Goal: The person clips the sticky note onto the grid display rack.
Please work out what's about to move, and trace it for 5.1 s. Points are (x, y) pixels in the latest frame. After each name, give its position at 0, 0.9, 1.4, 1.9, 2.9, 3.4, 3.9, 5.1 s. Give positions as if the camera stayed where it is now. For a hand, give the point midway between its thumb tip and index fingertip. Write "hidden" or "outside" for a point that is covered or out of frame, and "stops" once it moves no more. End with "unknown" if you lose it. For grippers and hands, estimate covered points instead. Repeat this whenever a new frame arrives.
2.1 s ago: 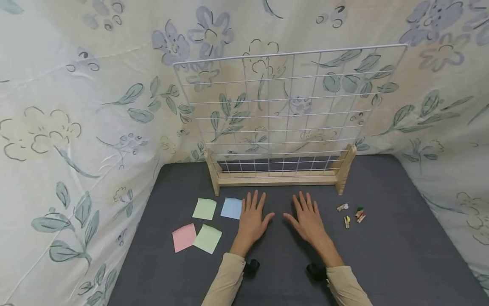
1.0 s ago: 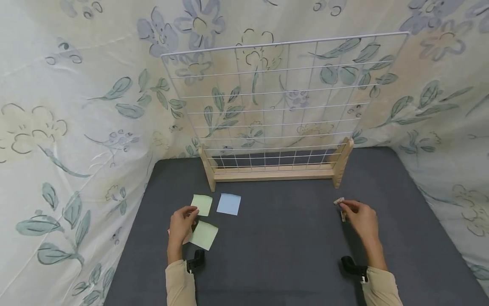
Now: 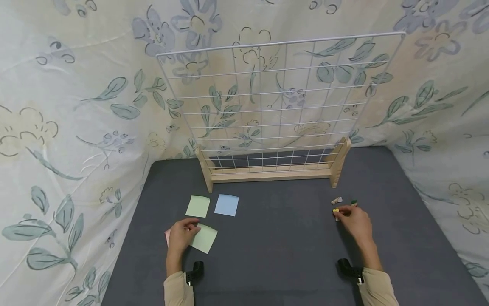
light green sticky note: (204, 238) (213, 230) (219, 210) (218, 191) (210, 133) (205, 107) (199, 83) (198, 73)
yellow heart wooden clip: (336, 213) (315, 201) (298, 189) (289, 172) (256, 120) (239, 90) (211, 53) (193, 45)
left hand: (200, 226) (205, 222) (211, 202) (208, 184) (196, 121) (191, 96) (183, 72) (181, 57)
right hand: (339, 213) (317, 198) (300, 185) (290, 169) (257, 117) (240, 87) (211, 48) (192, 40)

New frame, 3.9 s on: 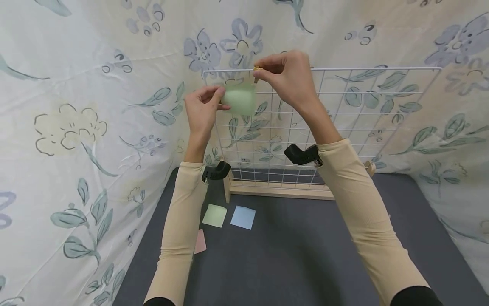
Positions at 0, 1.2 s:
yellow heart wooden clip: (256, 73) (240, 65)
left hand: (226, 88) (225, 74)
right hand: (256, 69) (238, 60)

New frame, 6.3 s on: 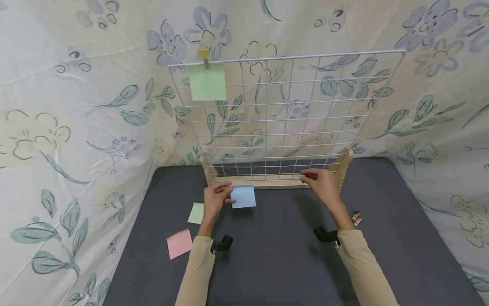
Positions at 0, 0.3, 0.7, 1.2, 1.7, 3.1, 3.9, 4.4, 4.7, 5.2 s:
blue sticky note: (243, 196) (244, 187) (244, 176) (248, 161) (252, 144) (255, 85) (257, 82) stops
pale lilac heart wooden clip: (302, 178) (298, 168) (296, 157) (293, 139) (290, 121) (264, 50) (258, 55) stops
left hand: (233, 186) (234, 178) (234, 167) (236, 151) (238, 131) (239, 68) (241, 65) (241, 63) (241, 63) (241, 74)
right hand: (303, 175) (299, 165) (296, 154) (294, 135) (291, 116) (265, 39) (255, 45) (253, 48) (257, 46) (278, 64)

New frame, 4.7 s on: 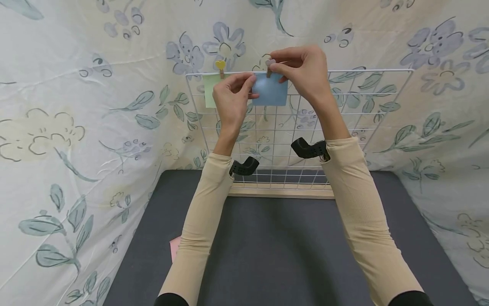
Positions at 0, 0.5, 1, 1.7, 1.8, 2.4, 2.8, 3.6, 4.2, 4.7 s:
pink sticky note: (176, 248) (176, 248) (176, 248) (176, 248) (176, 248) (176, 248) (176, 248) (176, 248) (195, 238) (197, 238)
left hand: (257, 74) (255, 84) (257, 114) (237, 152) (233, 158) (215, 183) (206, 199) (169, 229) (167, 241) (173, 241)
right hand: (273, 59) (292, 77) (298, 107) (305, 144) (307, 150) (320, 175) (330, 189) (371, 224) (363, 224) (363, 217)

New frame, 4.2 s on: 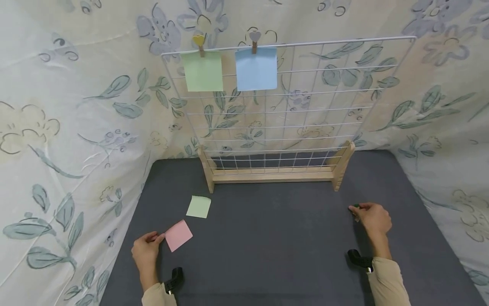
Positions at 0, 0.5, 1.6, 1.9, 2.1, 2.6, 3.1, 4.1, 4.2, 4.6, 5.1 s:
pink sticky note: (178, 235) (180, 235) (215, 217) (222, 212) (230, 208) (245, 204) (259, 199) (282, 170) (284, 168) (293, 155) (299, 137)
dark green heart wooden clip: (355, 207) (354, 203) (337, 198) (331, 195) (326, 194) (321, 187) (317, 179) (317, 153) (317, 150) (319, 139) (322, 126)
left hand: (159, 234) (165, 234) (201, 210) (210, 204) (216, 200) (232, 192) (248, 185) (269, 156) (271, 153) (278, 140) (285, 122)
right hand: (359, 209) (359, 201) (340, 196) (333, 193) (328, 192) (323, 187) (318, 177) (319, 151) (319, 149) (320, 137) (325, 122)

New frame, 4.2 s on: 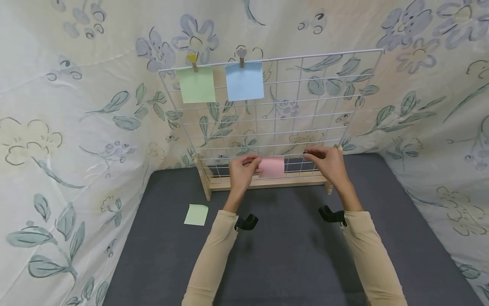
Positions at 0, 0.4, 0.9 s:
pink sticky note: (271, 167) (278, 154) (283, 139)
dark green heart wooden clip: (306, 153) (306, 142) (308, 130)
left hand: (262, 158) (268, 144) (274, 128)
right hand: (308, 152) (308, 141) (311, 127)

